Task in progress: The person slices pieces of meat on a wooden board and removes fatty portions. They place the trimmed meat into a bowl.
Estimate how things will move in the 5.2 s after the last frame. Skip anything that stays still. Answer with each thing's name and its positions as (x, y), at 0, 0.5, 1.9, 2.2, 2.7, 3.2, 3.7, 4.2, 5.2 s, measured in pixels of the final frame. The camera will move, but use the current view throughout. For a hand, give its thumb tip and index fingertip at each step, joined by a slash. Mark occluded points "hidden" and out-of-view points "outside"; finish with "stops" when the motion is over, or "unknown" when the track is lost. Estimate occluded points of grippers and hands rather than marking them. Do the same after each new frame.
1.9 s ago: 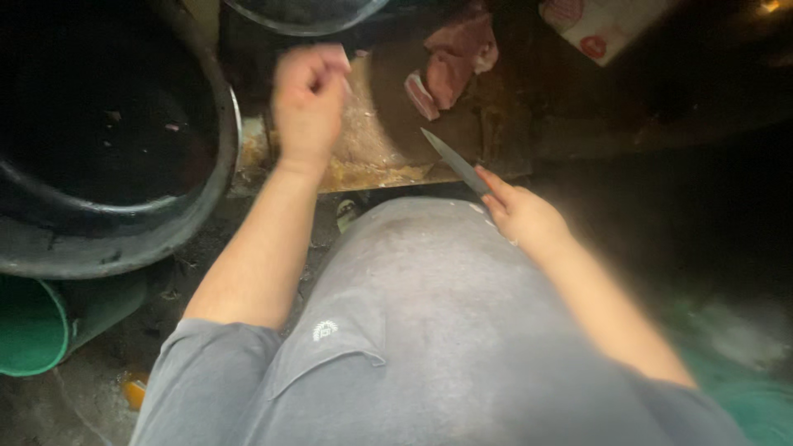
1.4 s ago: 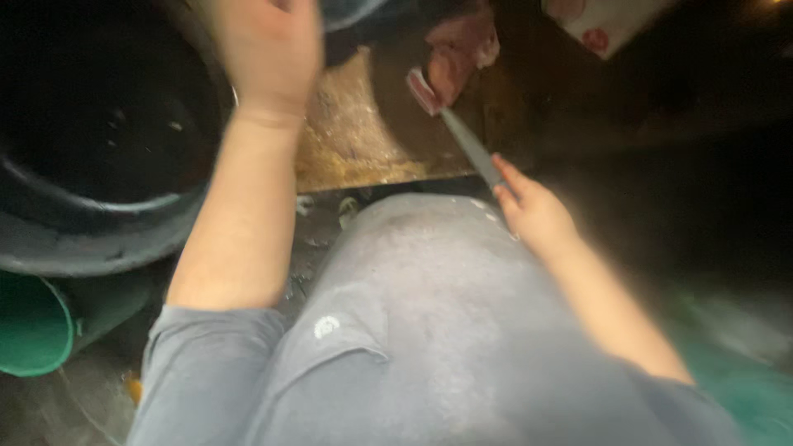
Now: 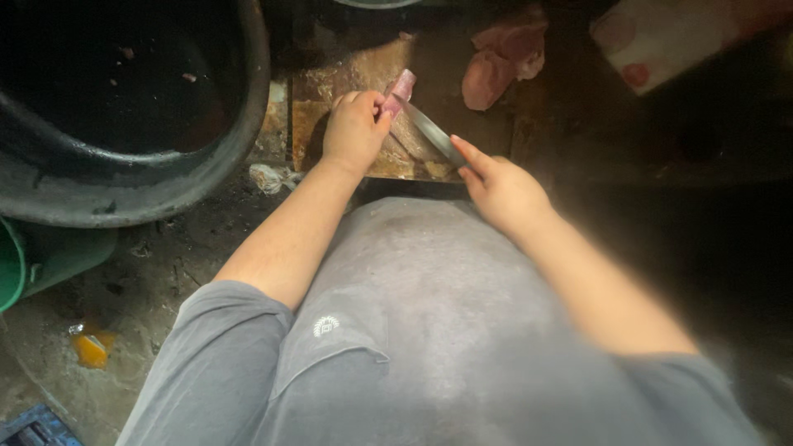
blue-handled knife: (432, 131) (411, 118) (461, 133) (442, 130) (450, 136) (439, 138) (466, 161) (450, 147) (464, 146)
pink meat strip: (398, 94) (399, 89) (429, 109) (425, 108) (424, 109) (424, 107) (427, 117) stops
left hand: (388, 115)/(383, 107) (387, 112)/(381, 107) (397, 117)/(401, 109) (408, 121)/(403, 109) (409, 122)/(403, 112) (401, 111)/(396, 106) (413, 125)/(412, 108) (409, 129)/(406, 123) (419, 129)/(415, 109)
right hand: (462, 175)/(452, 138) (440, 153)/(426, 116) (486, 182)/(480, 145) (477, 181)/(465, 146) (474, 176)/(464, 139) (465, 176)/(455, 138) (489, 205)/(486, 166) (473, 188)/(469, 151) (482, 188)/(479, 149)

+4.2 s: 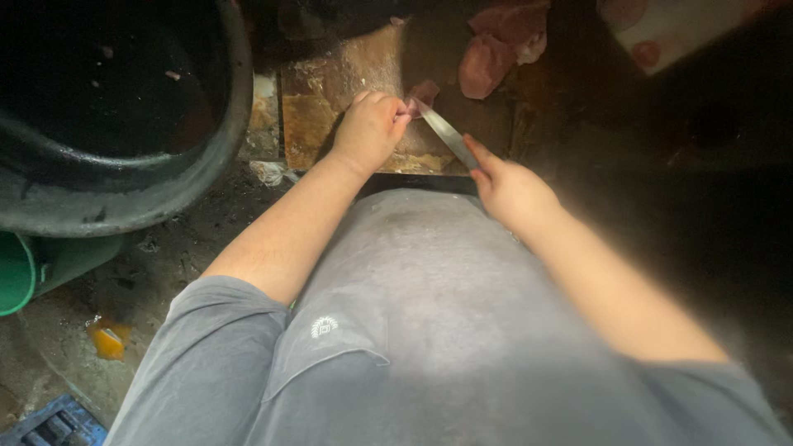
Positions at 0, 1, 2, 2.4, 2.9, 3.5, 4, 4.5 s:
blue-handled knife: (449, 135) (463, 133) (450, 143) (473, 155) (454, 131) (464, 164) (496, 165) (514, 165)
pink meat strip: (420, 98) (422, 99) (422, 101) (426, 106) (420, 105) (407, 96) (416, 89) (448, 97)
left hand: (406, 118)/(403, 112) (416, 118)/(411, 96) (410, 113)/(405, 103) (421, 117)/(412, 92) (419, 122)/(413, 99) (393, 105)/(404, 80) (418, 107)/(407, 75) (445, 110)/(443, 98)
right hand: (474, 178)/(469, 138) (483, 177)/(479, 137) (473, 183)/(466, 140) (494, 200)/(492, 158) (474, 171)/(469, 128) (489, 209)/(486, 170) (512, 208)/(515, 172) (529, 205)/(534, 172)

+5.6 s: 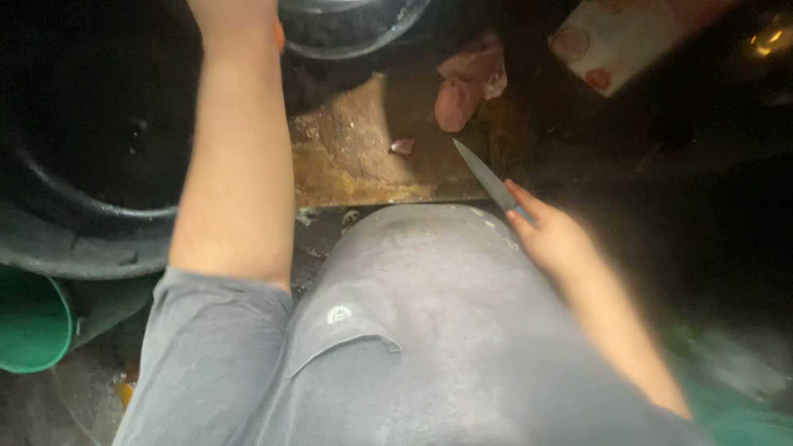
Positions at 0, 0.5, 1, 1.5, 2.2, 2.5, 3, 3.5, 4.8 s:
blue-handled knife: (489, 181) (497, 179) (517, 175) (531, 175) (510, 168) (485, 189) (481, 199) (465, 189) (467, 192)
large raw meat chunk: (477, 64) (477, 64) (477, 64) (473, 46) (388, 97) (392, 118) (339, 123) (362, 148) (384, 126)
right hand: (510, 217)/(511, 183) (514, 214)/(519, 181) (532, 211)/(540, 180) (544, 211)/(554, 181) (529, 207)/(535, 175) (503, 228)/(509, 197) (500, 233)/(504, 202) (485, 224)/(487, 191) (483, 227)/(487, 195)

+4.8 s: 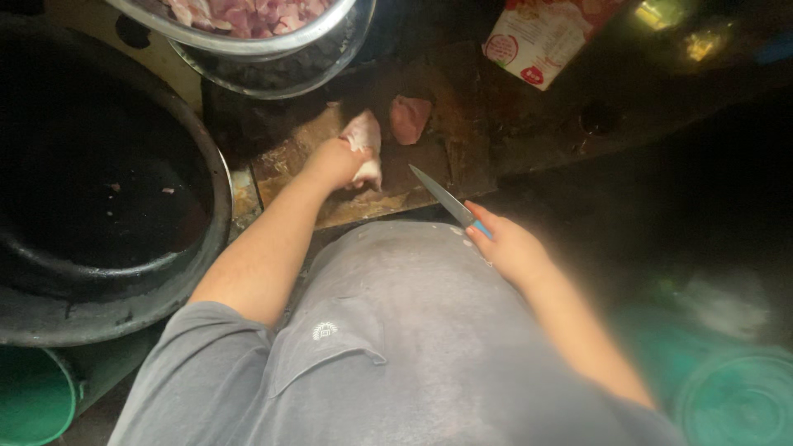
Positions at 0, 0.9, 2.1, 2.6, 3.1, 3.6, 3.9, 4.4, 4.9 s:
blue-handled knife: (450, 201) (440, 184) (394, 167) (405, 173) (438, 190) (455, 206) (466, 209) (465, 209) (457, 210)
large raw meat chunk: (363, 147) (384, 150) (387, 147) (396, 145) (396, 145) (401, 139) (379, 129) (353, 93) (375, 87)
white fatty meat piece: hidden hidden hidden (381, 172) (350, 171) (316, 156) (316, 156) (316, 156) (353, 167)
left hand: (367, 158)/(354, 165) (367, 157)/(368, 149) (377, 180)/(370, 170) (373, 177)/(371, 171) (340, 168)/(339, 159) (390, 160)/(396, 134) (374, 151)/(377, 125) (371, 152)/(378, 141) (349, 156)/(354, 145)
right hand: (469, 232)/(469, 202) (461, 225)/(459, 196) (415, 191)/(430, 192) (428, 196)/(440, 193) (457, 214)/(472, 210) (469, 228)/(487, 230) (480, 234)/(499, 239) (482, 236)/(499, 238) (475, 234)/(493, 236)

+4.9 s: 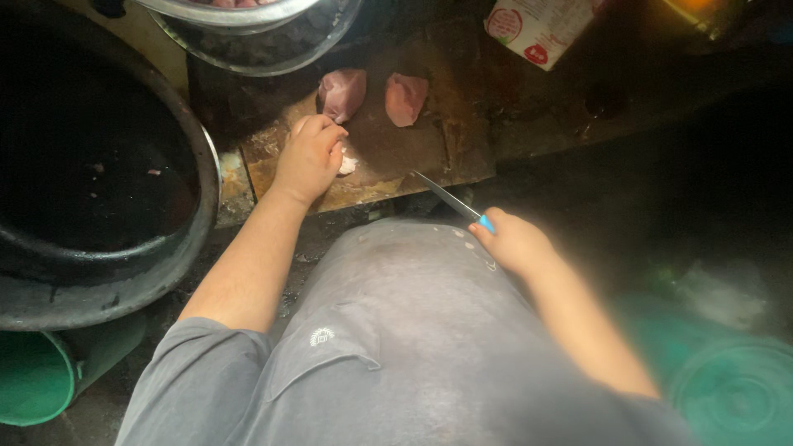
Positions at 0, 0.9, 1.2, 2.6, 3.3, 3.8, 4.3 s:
blue-handled knife: (454, 202) (458, 186) (452, 187) (444, 182) stops
white fatty meat piece: (343, 160) (332, 162) (335, 161) (352, 153) (362, 166) (374, 154) (377, 154)
left hand: (340, 146)/(345, 134) (314, 130)/(310, 113) (326, 154)/(323, 133) (345, 159)/(349, 133) (361, 169)/(361, 155) (369, 157)/(368, 151) (371, 157)/(371, 148)
right hand: (471, 228)/(489, 229) (474, 217)/(480, 200) (468, 217)/(476, 201) (458, 214)/(467, 197) (457, 213)/(468, 195) stops

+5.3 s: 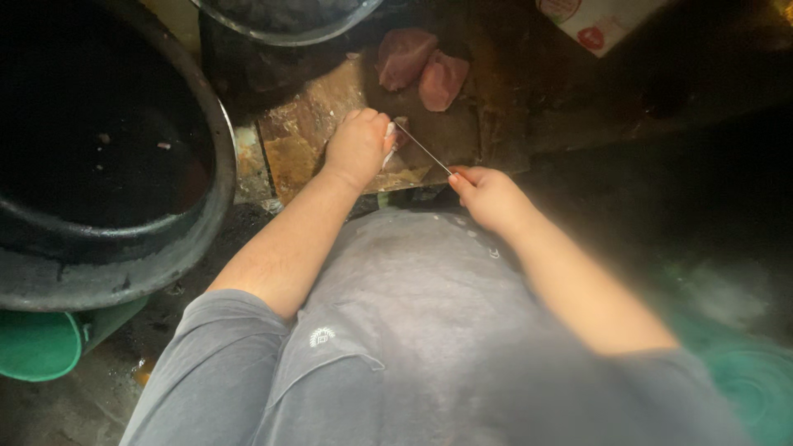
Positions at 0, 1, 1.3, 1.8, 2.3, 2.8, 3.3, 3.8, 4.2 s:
blue-handled knife: (428, 151) (397, 121) (435, 147) (423, 140) (414, 147) (387, 130) (408, 151) (425, 163) (468, 157)
white fatty meat piece: (393, 139) (391, 135) (389, 138) (379, 139) (384, 140) (384, 150) (381, 155) (358, 143) (335, 129)
left hand: (393, 139)/(385, 133) (388, 142)/(386, 136) (384, 132)/(380, 125) (381, 130)/(373, 121) (384, 133)/(370, 128) (383, 142)/(370, 128) (380, 145)/(370, 134) (344, 132)/(343, 116) (396, 147)/(415, 120)
right hand: (452, 180)/(453, 172) (427, 151)/(427, 142) (459, 175)/(461, 164) (451, 177)/(452, 169) (439, 175)/(439, 167) (414, 161)/(413, 163) (428, 168)/(428, 163) (452, 189)/(455, 179) (493, 197)/(491, 189)

